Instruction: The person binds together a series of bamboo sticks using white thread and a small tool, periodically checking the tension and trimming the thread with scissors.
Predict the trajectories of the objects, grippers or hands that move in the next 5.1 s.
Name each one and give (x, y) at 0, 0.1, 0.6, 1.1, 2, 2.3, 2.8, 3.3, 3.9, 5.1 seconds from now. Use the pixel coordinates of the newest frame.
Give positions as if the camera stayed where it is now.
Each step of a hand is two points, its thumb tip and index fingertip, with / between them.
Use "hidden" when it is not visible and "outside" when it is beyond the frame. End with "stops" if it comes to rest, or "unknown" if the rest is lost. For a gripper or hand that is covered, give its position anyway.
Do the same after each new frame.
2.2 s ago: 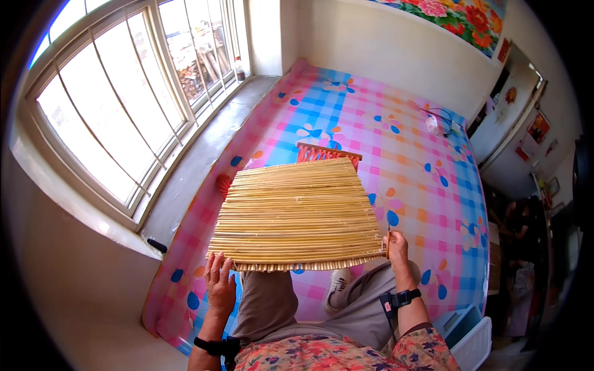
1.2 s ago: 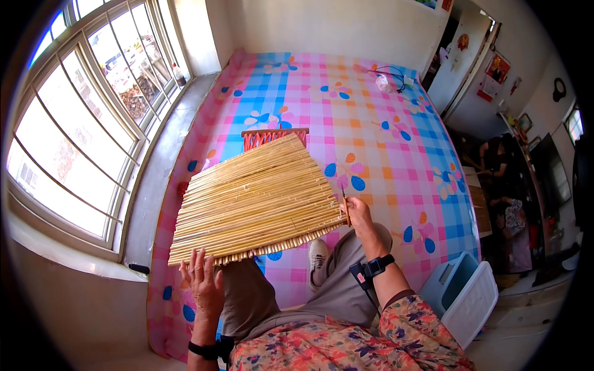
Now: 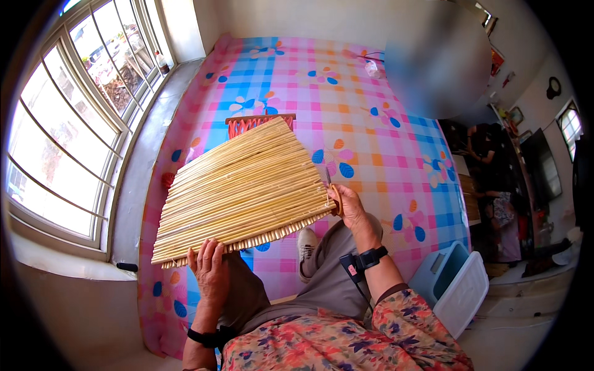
bamboo stick mat: (243, 192) (244, 191) (238, 189) (231, 189) (229, 190) (227, 190) (226, 189) (226, 191) (230, 192) (221, 194)
scissors with brown handles: (333, 193) (334, 192) (324, 202) (317, 213) (315, 220) (315, 220) (313, 222) (314, 232) (313, 239) (322, 235)
left hand: (222, 263)/(220, 246) (222, 262)/(219, 245) (281, 255)/(283, 242) (310, 222)/(301, 220) (297, 224)/(294, 221) (291, 223)/(289, 216) (306, 223)/(295, 223) (290, 226)/(286, 229) (296, 223)/(290, 225) (303, 221)/(299, 224)
right hand: (329, 190)/(325, 187) (330, 189)/(327, 185) (319, 198)/(316, 193) (313, 211)/(308, 208) (310, 217)/(308, 211) (312, 215)/(309, 211) (310, 217)/(309, 211) (313, 234)/(314, 226) (316, 250)/(320, 234) (318, 242)/(316, 231)

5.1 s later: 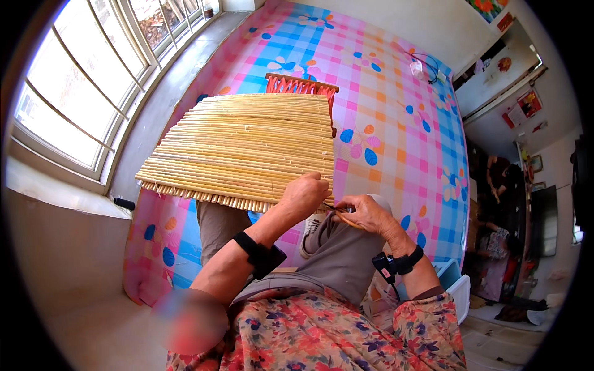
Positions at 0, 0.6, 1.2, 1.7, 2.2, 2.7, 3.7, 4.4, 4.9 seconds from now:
bamboo stick mat: (249, 146) (246, 146) (247, 146) (256, 145) (257, 145) (262, 144) (259, 136) (252, 146) (252, 150)
scissors with brown handles: (340, 214) (338, 212) (350, 204) (393, 221) hidden hidden (359, 246) stops
left hand: (326, 195)/(321, 197) (327, 196)/(320, 197) (317, 198)/(311, 198) (249, 270)/(244, 266) (229, 217)/(235, 189) (224, 204)/(233, 189) (215, 184)/(220, 168) (222, 187)/(224, 178) (216, 195)/(221, 183)
right hand: (335, 220)/(335, 208) (335, 220)/(338, 209) (347, 208)/(349, 199) (393, 214)/(390, 219) (359, 250)/(360, 251) (350, 248)/(349, 251) (373, 212)/(370, 210) (330, 196)/(339, 183) (311, 190)/(314, 187)

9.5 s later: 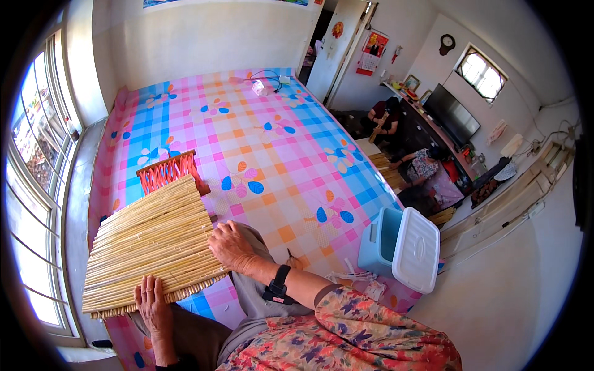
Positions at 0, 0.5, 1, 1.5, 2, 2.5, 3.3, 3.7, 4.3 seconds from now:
bamboo stick mat: (152, 243) (154, 244) (141, 253) stops
needle with white thread: hidden hidden hidden hidden hidden (164, 243) (188, 255) (191, 253) (196, 269)
left hand: (158, 294)/(155, 281) (160, 294)/(157, 282) (169, 296)/(164, 281) (181, 298)/(177, 281) (184, 300)/(182, 281) (184, 300)/(181, 283) (183, 297)/(176, 285) (182, 297)/(175, 288) (186, 297)/(179, 282)
right hand: (211, 247)/(215, 240) (213, 245)/(216, 241) (211, 247)/(213, 242) (184, 275)/(188, 271) (182, 280)/(188, 275) (167, 213)/(165, 225) (190, 276)/(187, 271) (191, 276)/(193, 274) (202, 282)/(207, 284)

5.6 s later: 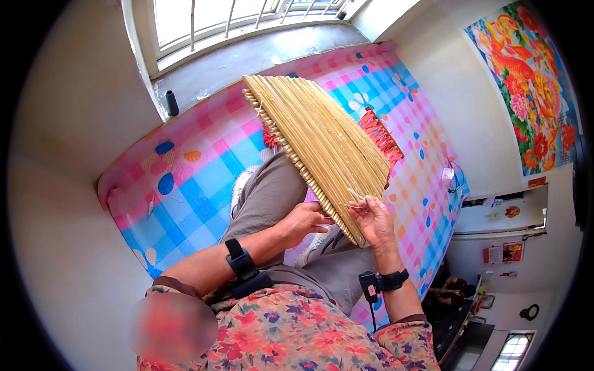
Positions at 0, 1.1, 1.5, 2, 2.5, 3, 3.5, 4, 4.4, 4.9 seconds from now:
bamboo stick mat: (320, 144) (329, 149) (331, 148) (330, 149) (329, 149) (329, 149) (329, 149) (328, 149) (332, 148) (356, 136)
needle with white thread: (354, 198) (344, 184) (345, 192) (359, 201) (357, 203) (358, 202) (362, 200) (359, 201) (357, 200) (395, 167)
left hand: (325, 216)/(335, 211) (310, 214)/(324, 201) (311, 212)/(324, 197) (301, 215)/(314, 199) (304, 217)/(312, 204) unknown
right hand: (371, 198)/(367, 199) (346, 185)/(342, 188) (358, 188)/(352, 189) (338, 217)/(336, 211) (340, 221)/(335, 217) (338, 221)/(334, 213) (344, 218)/(338, 214) (334, 220)/(334, 218) (348, 225)/(363, 196) (399, 200)/(402, 183)

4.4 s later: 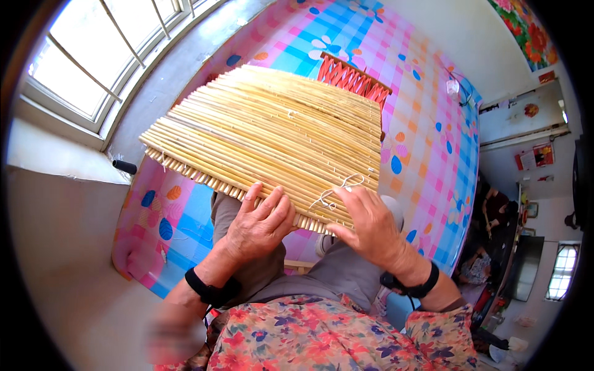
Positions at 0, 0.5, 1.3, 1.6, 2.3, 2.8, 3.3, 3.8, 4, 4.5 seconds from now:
bamboo stick mat: (278, 141) (291, 123) (365, 119) (344, 160) (285, 177) (264, 187) (267, 209) (251, 208) stops
needle with white thread: (332, 195) (364, 141) hidden hidden (379, 203) (321, 219) hidden hidden hidden hidden
left hand: (288, 223)/(291, 209) (325, 183)/(316, 165) (364, 178)/(379, 167) (369, 193)/(383, 169) (348, 205)/(360, 179) (293, 220)/(299, 204) (269, 253)/(277, 238) (249, 265)/(266, 243) (252, 264)/(268, 243) (258, 264)/(270, 244)
right hand: (332, 228)/(337, 189) (388, 180)/(384, 158) (453, 231)/(448, 216) (436, 242)/(431, 232) (376, 246)/(378, 230) (319, 268)/(323, 248) (307, 254)/(305, 246) (292, 259)/(290, 258) (295, 256)/(286, 257) (297, 260)/(295, 256)

